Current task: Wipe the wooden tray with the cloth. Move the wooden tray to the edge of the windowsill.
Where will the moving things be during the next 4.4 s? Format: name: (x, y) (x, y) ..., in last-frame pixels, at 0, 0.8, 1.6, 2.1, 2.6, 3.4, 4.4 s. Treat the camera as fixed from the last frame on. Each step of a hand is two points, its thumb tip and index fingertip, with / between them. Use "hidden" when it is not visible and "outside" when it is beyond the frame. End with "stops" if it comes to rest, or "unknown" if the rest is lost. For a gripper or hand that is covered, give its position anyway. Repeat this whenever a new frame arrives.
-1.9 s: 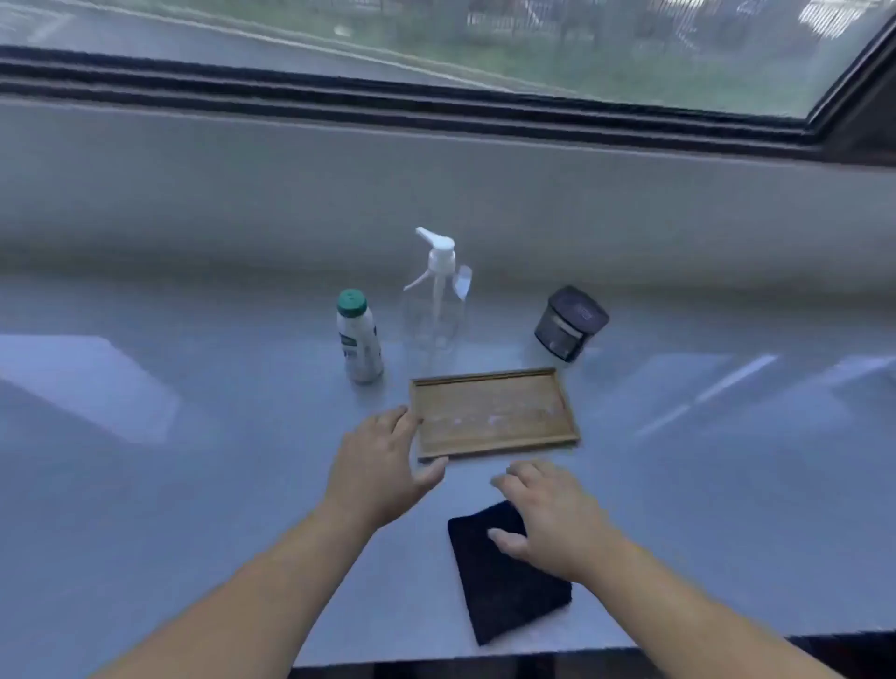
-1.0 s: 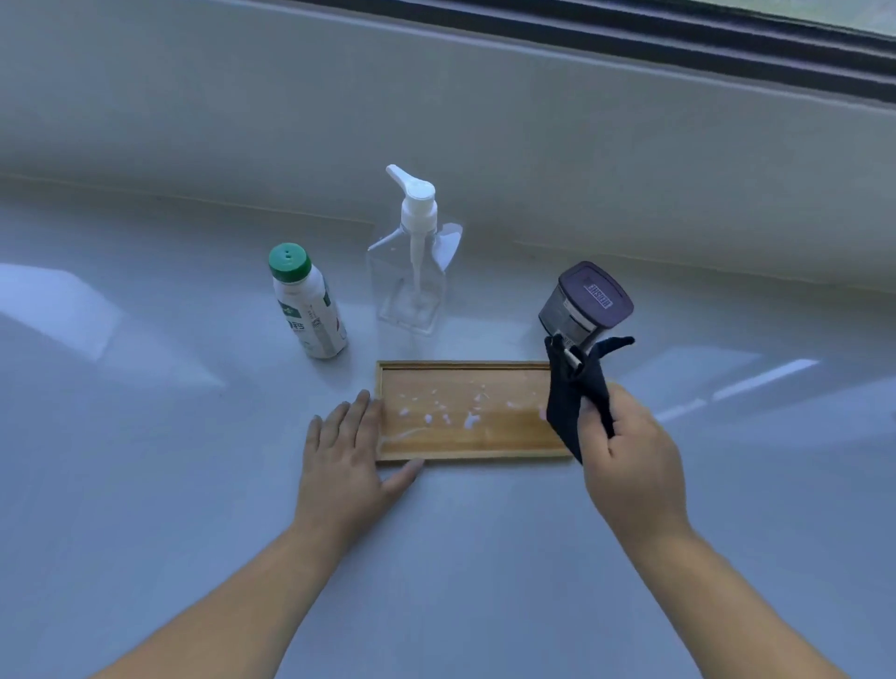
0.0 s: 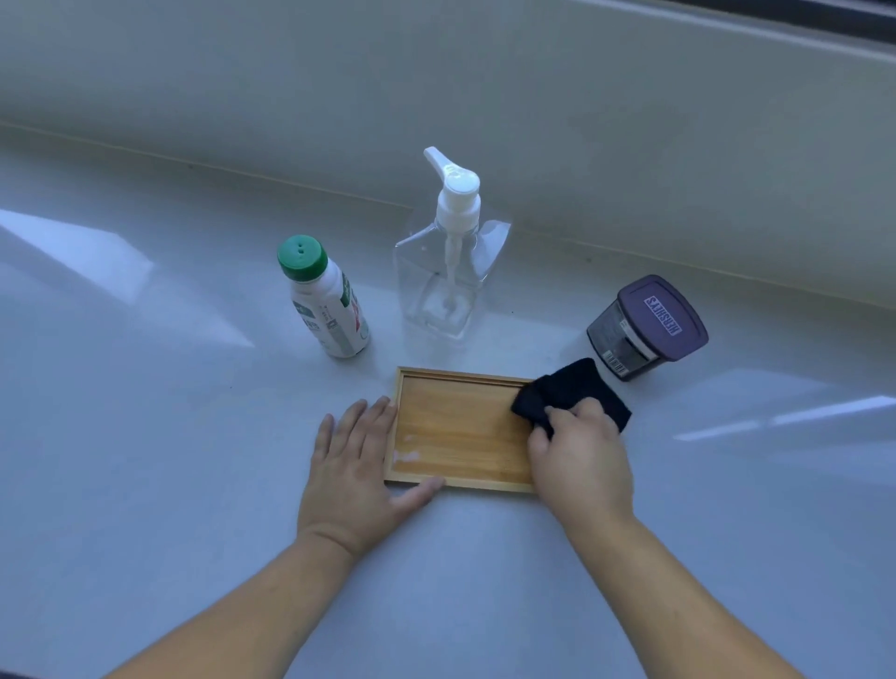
wooden tray: (490, 431) (490, 431) (490, 431) (490, 431) (490, 431) (669, 485) (746, 336)
dark cloth: (571, 396) (414, 429) (482, 393) (553, 428) (460, 552) stops
left hand: (437, 479)/(388, 408) (419, 477)/(383, 405) (436, 481)/(386, 406) (437, 481)/(384, 407) (416, 462)/(385, 401) (623, 476)/(610, 461) (801, 300)/(775, 310)
right hand: (550, 432)/(553, 423) (410, 471)/(414, 476) (462, 397)/(471, 409) (557, 487)/(547, 466) (483, 585)/(507, 520) outside/(830, 501) outside

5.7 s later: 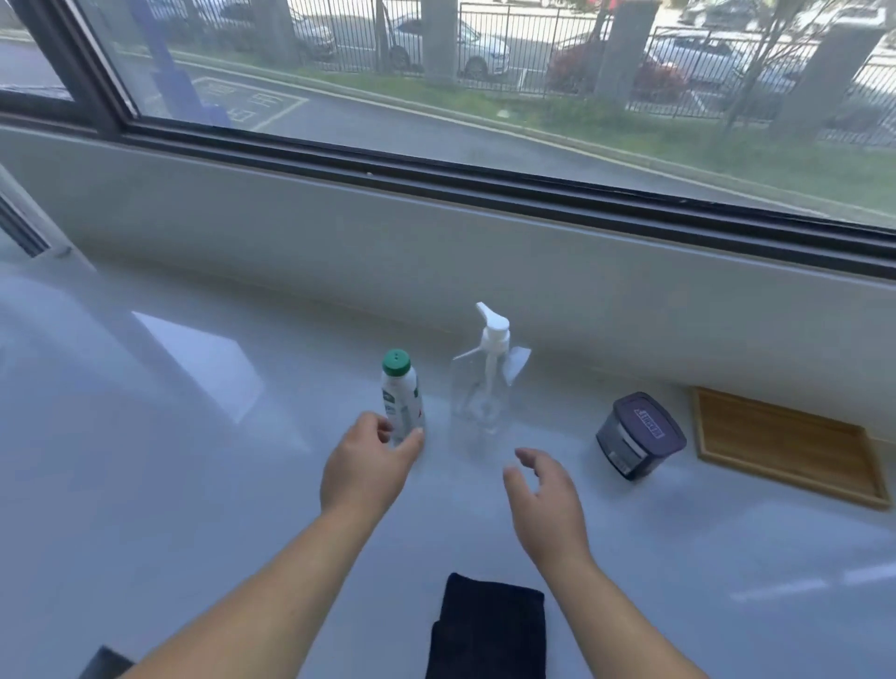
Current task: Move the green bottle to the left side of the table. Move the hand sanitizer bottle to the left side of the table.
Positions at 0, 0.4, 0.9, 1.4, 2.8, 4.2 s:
white bottle with green cap: (402, 396) (402, 396) (376, 388) (76, 473) outside outside
left hand: (418, 428)/(393, 434) (411, 393)/(368, 363) (390, 390)/(363, 385) (76, 479)/(36, 483) outside (523, 383)/(463, 333)
right hand: (511, 470)/(512, 450) (427, 410)/(439, 408) (394, 406)/(381, 412) (114, 489)/(101, 498) outside (522, 406)/(530, 410)

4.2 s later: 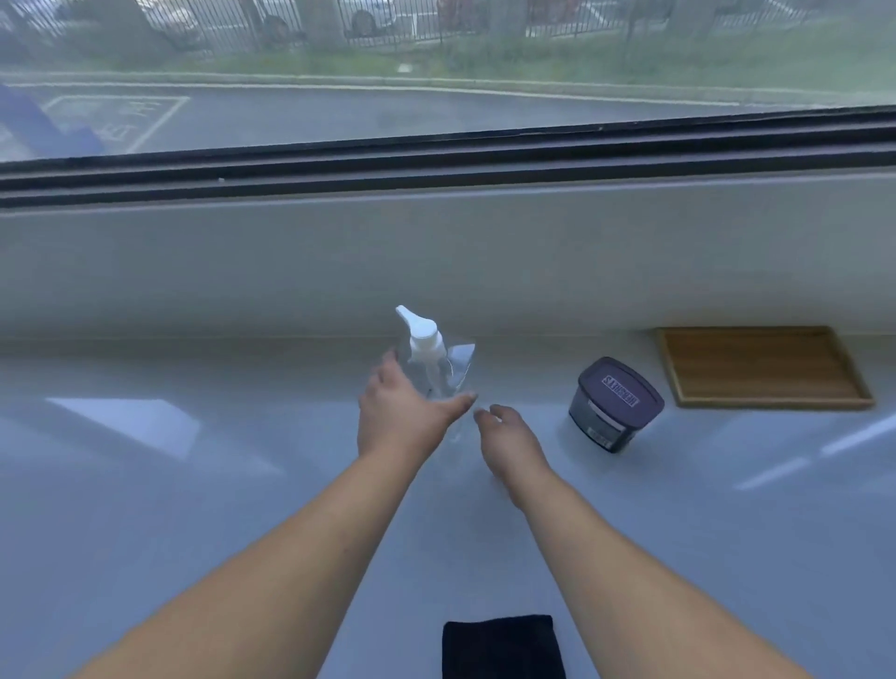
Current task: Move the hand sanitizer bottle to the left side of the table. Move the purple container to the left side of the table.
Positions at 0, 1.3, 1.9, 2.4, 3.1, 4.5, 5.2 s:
clear pump bottle: (435, 372) outside outside outside stops
purple-lidded container: (615, 403) (615, 403) (615, 403) (615, 403) (615, 403) (453, 413) outside
left hand: (472, 391)/(390, 348) outside unknown
right hand: (480, 410)/(491, 407) outside outside outside (280, 614)/(310, 559) (476, 445)/(458, 442) outside

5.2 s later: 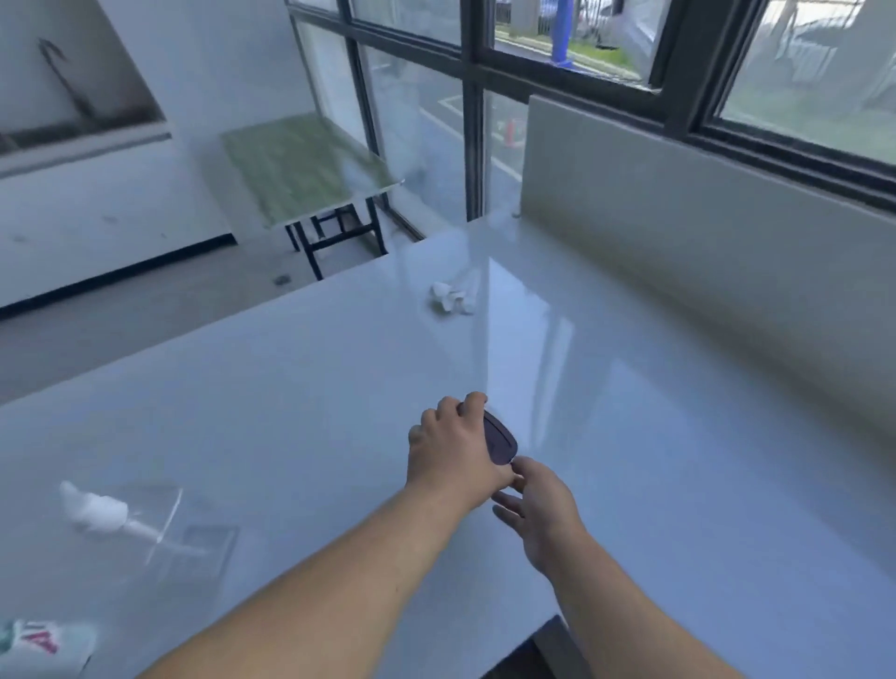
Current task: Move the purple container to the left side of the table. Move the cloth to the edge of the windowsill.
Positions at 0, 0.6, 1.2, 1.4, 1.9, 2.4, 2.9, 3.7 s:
purple-lidded container: (494, 442) (264, 474) (277, 489) (281, 494) hidden hidden hidden hidden
left hand: (511, 462)/(477, 396) (299, 493)/(271, 437) (327, 487)/(303, 438) (466, 498)/(450, 452) outside outside outside outside
right hand: (512, 474)/(496, 471) (309, 500)/(300, 501) (365, 495)/(366, 480) (492, 508)/(499, 482) outside outside outside outside

